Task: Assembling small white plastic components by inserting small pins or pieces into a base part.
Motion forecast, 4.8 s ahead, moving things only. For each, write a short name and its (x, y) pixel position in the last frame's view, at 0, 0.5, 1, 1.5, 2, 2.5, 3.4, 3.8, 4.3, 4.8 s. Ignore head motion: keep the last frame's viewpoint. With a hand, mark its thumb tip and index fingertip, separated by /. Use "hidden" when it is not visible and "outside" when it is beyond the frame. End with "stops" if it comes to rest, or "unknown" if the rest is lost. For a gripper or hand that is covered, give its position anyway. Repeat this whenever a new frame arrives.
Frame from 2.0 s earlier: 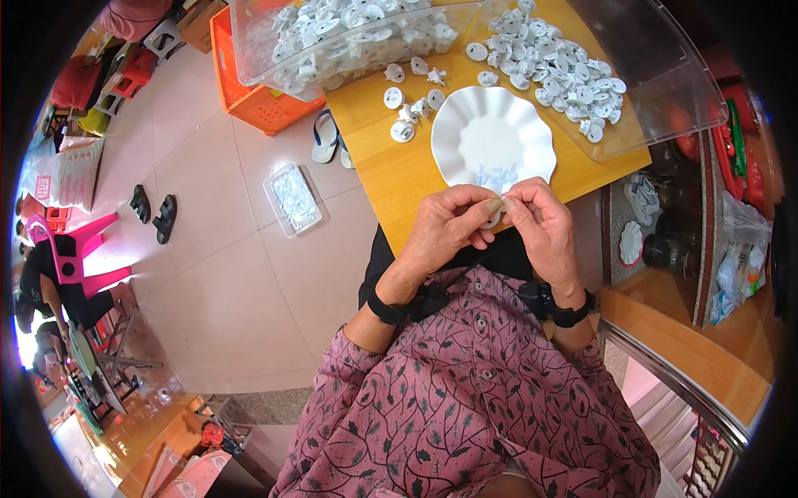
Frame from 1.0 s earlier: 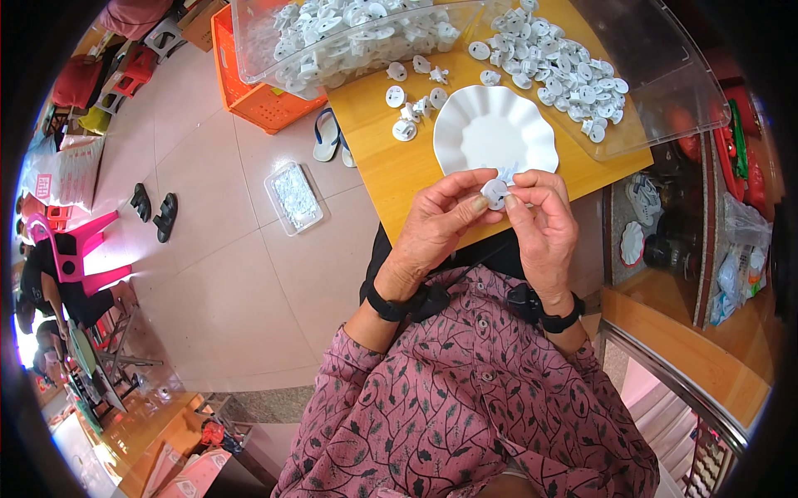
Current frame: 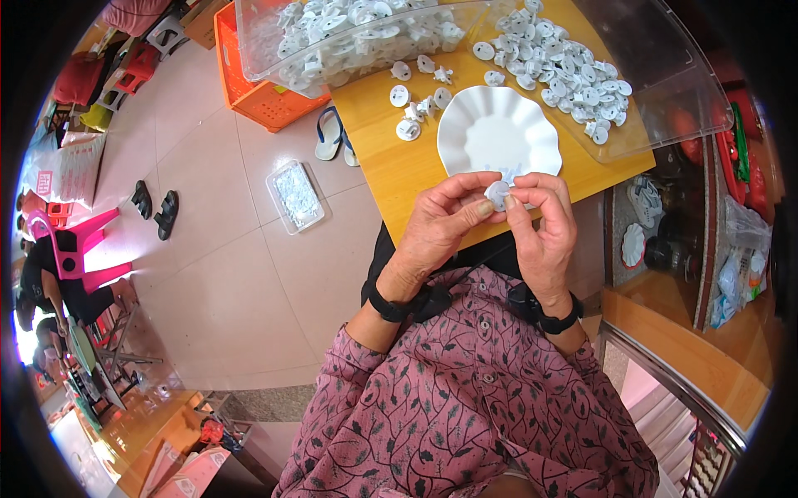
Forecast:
white round plastic base part: (499, 194) (496, 193) (496, 193) (494, 190) (495, 189) (491, 190) (492, 188) (375, 7) hidden hidden
left hand: (486, 202)/(496, 177) (490, 208)/(495, 179) (494, 207)/(499, 180) (491, 201)/(497, 178) (493, 200)/(497, 181) (491, 201)/(495, 180) (483, 188)/(488, 167) (353, 9)/(358, 5) (450, 139)/(456, 131) (470, 179)/(475, 174)
right hand: (512, 201)/(517, 196) (511, 201)/(516, 194) (511, 200)/(515, 193) (513, 199)/(514, 192) (511, 195)/(514, 189) (508, 196)/(508, 192) (516, 199)/(511, 187) (548, 190)/(546, 177) (569, 128)/(565, 113) (556, 104)/(555, 96)

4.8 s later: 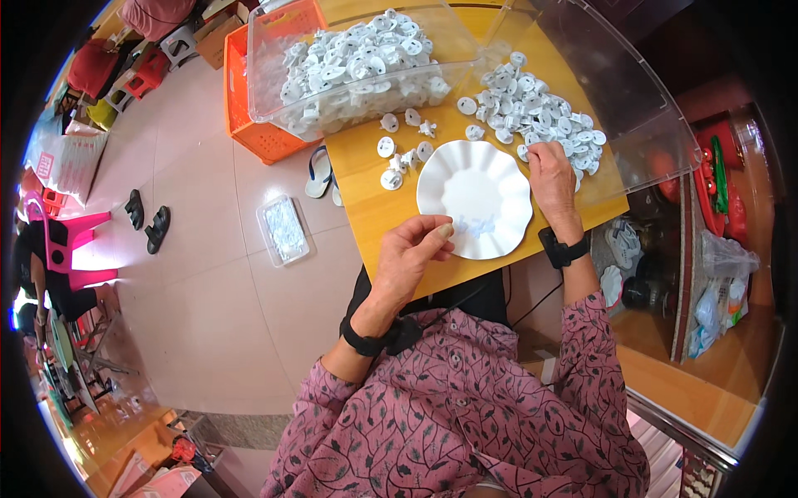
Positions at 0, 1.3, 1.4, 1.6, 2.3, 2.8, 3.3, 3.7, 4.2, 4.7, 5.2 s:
white round plastic base part: (525, 152) (453, 239) (448, 235) (420, 224) (416, 223) (419, 224) (421, 225) (445, 238) (460, 249) (463, 264) (453, 259)
tiny translucent plastic pin: hidden hidden hidden hidden hidden hidden hidden (501, 245) (479, 244) (473, 244) (466, 245)
left hand: (444, 228)/(450, 223) (455, 242)/(460, 231) (451, 238)/(456, 229) (415, 219)/(422, 214) (414, 221)/(421, 209) (415, 221)/(423, 210) (417, 219)/(426, 211) (441, 232)/(450, 224) (462, 245)/(468, 241) (471, 247)/(473, 252) (457, 235)/(464, 245)
right hand: (532, 155)/(532, 148) (504, 229)/(498, 230) (512, 225)/(508, 226) (509, 240)/(513, 235) (491, 261)/(495, 246) (487, 261)/(491, 245) (490, 259)/(492, 254) (509, 242)/(509, 239) (492, 245)/(511, 218) (481, 250)/(502, 209) (480, 245)/(495, 216)

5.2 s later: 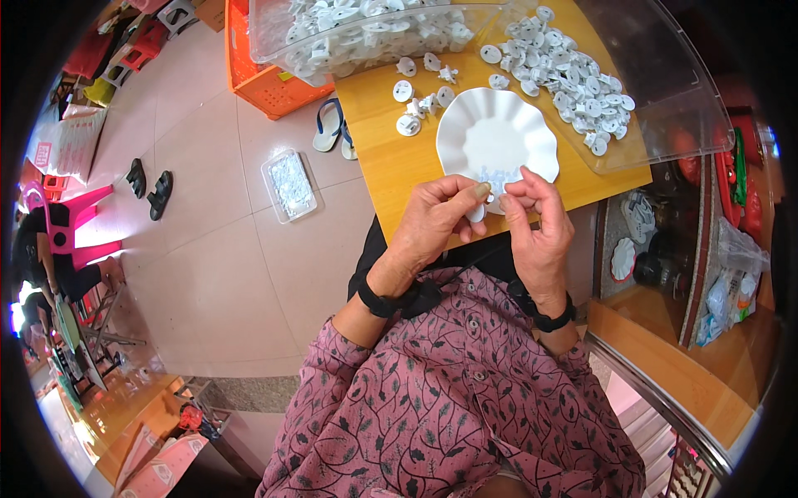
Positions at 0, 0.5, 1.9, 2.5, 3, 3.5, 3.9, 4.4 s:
white round plastic base part: (475, 213) (482, 207) (497, 193) (490, 190) stops
left hand: (480, 187)/(487, 199) (484, 186)/(490, 192) (492, 209)/(498, 176) (472, 187)/(493, 171) (473, 190)/(494, 173) (472, 188)/(494, 174) (481, 199)/(495, 179) (475, 193)/(493, 175)
right hand: (505, 199)/(523, 168) (498, 198)/(498, 200) (515, 200)/(518, 196) (510, 204)/(513, 199) (507, 205)/(513, 199) (505, 205)/(511, 200) stops

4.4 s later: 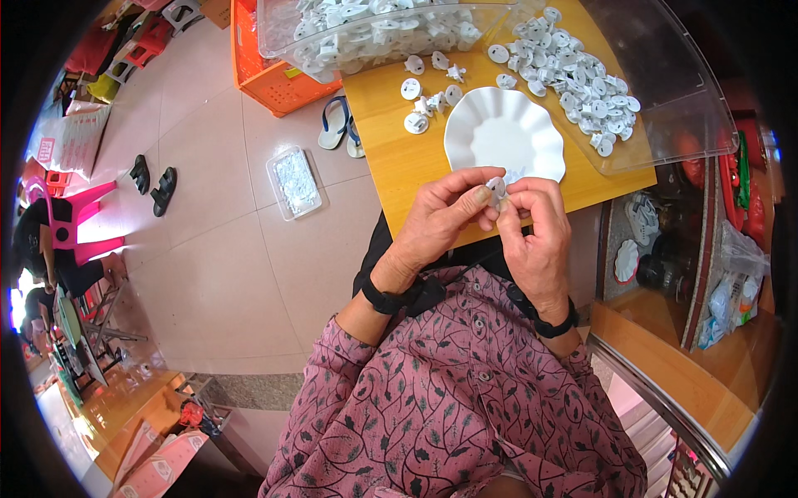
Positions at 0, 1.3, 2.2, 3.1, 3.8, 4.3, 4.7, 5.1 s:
white round plastic base part: (496, 190) (494, 189) (499, 189) (496, 187) (492, 169) hidden hidden hidden
left hand: (484, 191)/(501, 174) (479, 187)/(498, 171) (486, 190)/(500, 171) (480, 184)/(498, 170) (481, 170)/(494, 153) outside (414, 99)/(426, 92) (471, 176)/(478, 173)
right hand: (509, 204)/(515, 200) (509, 200)/(512, 195) (508, 201)/(512, 196) (509, 193)/(512, 193) (518, 194)/(520, 192) (544, 198)/(549, 198) (556, 175)/(557, 169) (571, 115)/(571, 92)

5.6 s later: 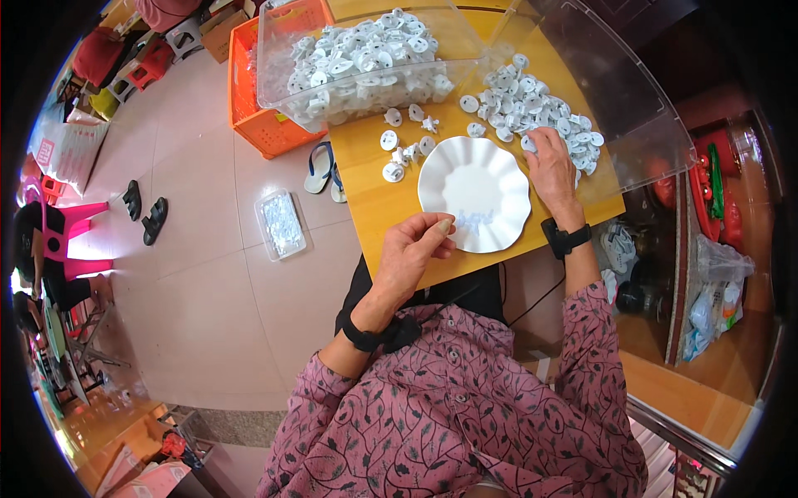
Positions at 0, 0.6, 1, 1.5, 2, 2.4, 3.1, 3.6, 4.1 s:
white round plastic base part: (529, 144) (528, 148) (526, 160) (458, 233) (431, 219) (423, 220) (432, 232) (449, 244) (446, 244)
left hand: (444, 223)/(453, 221) (444, 225)/(453, 225) (441, 224)/(451, 222) (451, 233)/(461, 214) (427, 216)/(438, 202) (418, 215)/(428, 205) (431, 221)/(443, 215) (464, 241)/(468, 242) (462, 239)/(467, 241)
right hand: (530, 153)/(531, 135) (534, 148)/(533, 139) (539, 160)/(539, 156) (474, 227)/(477, 220) (512, 224)/(516, 218) (474, 255)/(483, 232) (485, 251)/(489, 247) (487, 242)/(482, 242) (483, 243)/(483, 236)

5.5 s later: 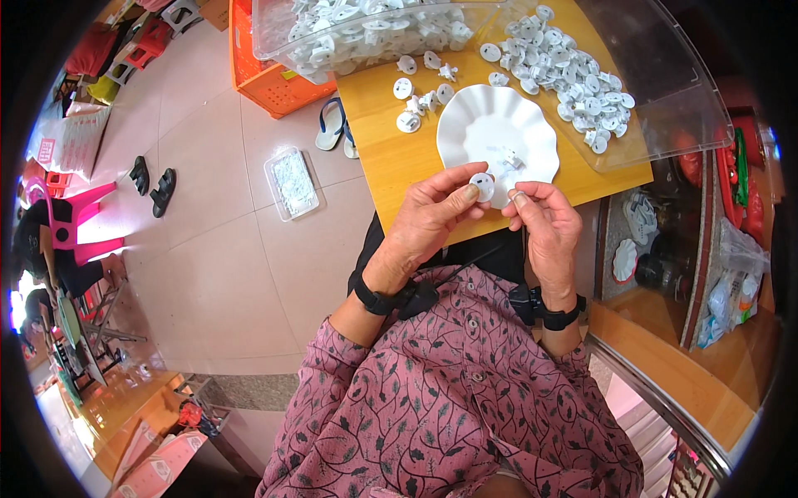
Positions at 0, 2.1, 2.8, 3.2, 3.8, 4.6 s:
left hand: (471, 190)/(483, 168) (490, 216)/(490, 180) (487, 211)/(487, 177) (488, 213)/(489, 179) (481, 202)/(483, 170) outside
right hand: (520, 196)/(516, 187) (501, 202)/(504, 198) (507, 199)/(507, 194) (500, 197)/(503, 194) (505, 201)/(499, 186) (520, 212)/(521, 197)

